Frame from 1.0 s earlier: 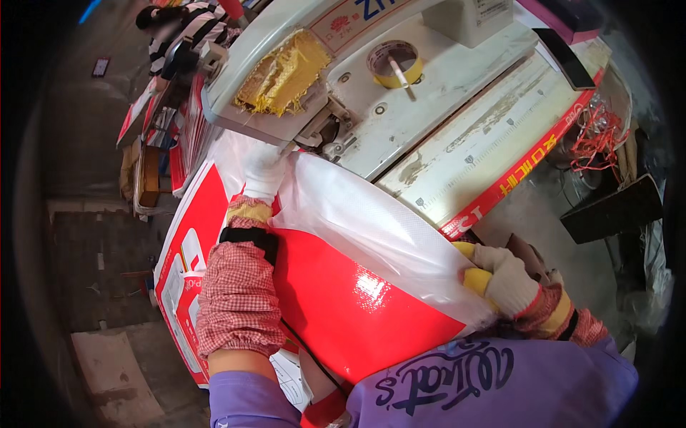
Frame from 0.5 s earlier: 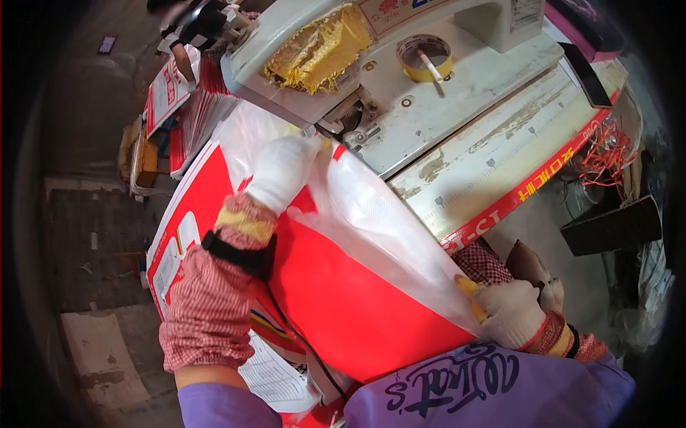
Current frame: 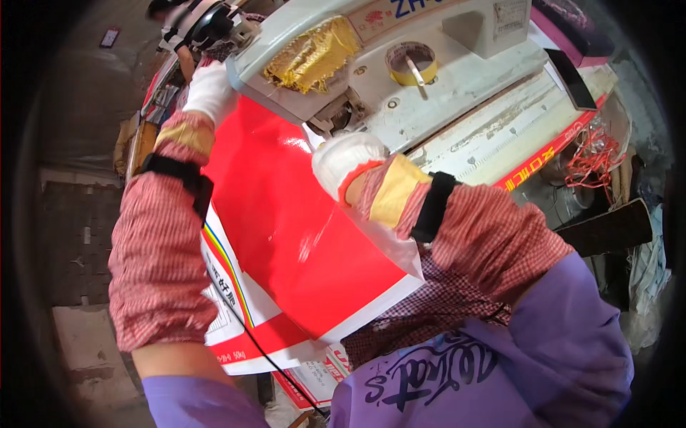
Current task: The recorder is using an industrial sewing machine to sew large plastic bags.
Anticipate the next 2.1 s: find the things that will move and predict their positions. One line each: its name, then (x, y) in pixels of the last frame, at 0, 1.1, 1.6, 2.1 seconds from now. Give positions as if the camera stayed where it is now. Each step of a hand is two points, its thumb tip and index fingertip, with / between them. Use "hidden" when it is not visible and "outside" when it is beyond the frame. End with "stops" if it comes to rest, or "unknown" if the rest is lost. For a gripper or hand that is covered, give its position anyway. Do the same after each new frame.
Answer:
red and white plastic bag with translucent liner: (289, 225) (279, 250) (286, 248) (280, 239)
left hand: (238, 81)/(238, 75) (371, 388)/(362, 381) (376, 376)/(375, 354) (324, 404)/(326, 384)
right hand: (342, 171)/(344, 165) (334, 209)/(333, 201) (349, 184)/(352, 175) (353, 201)/(355, 183)

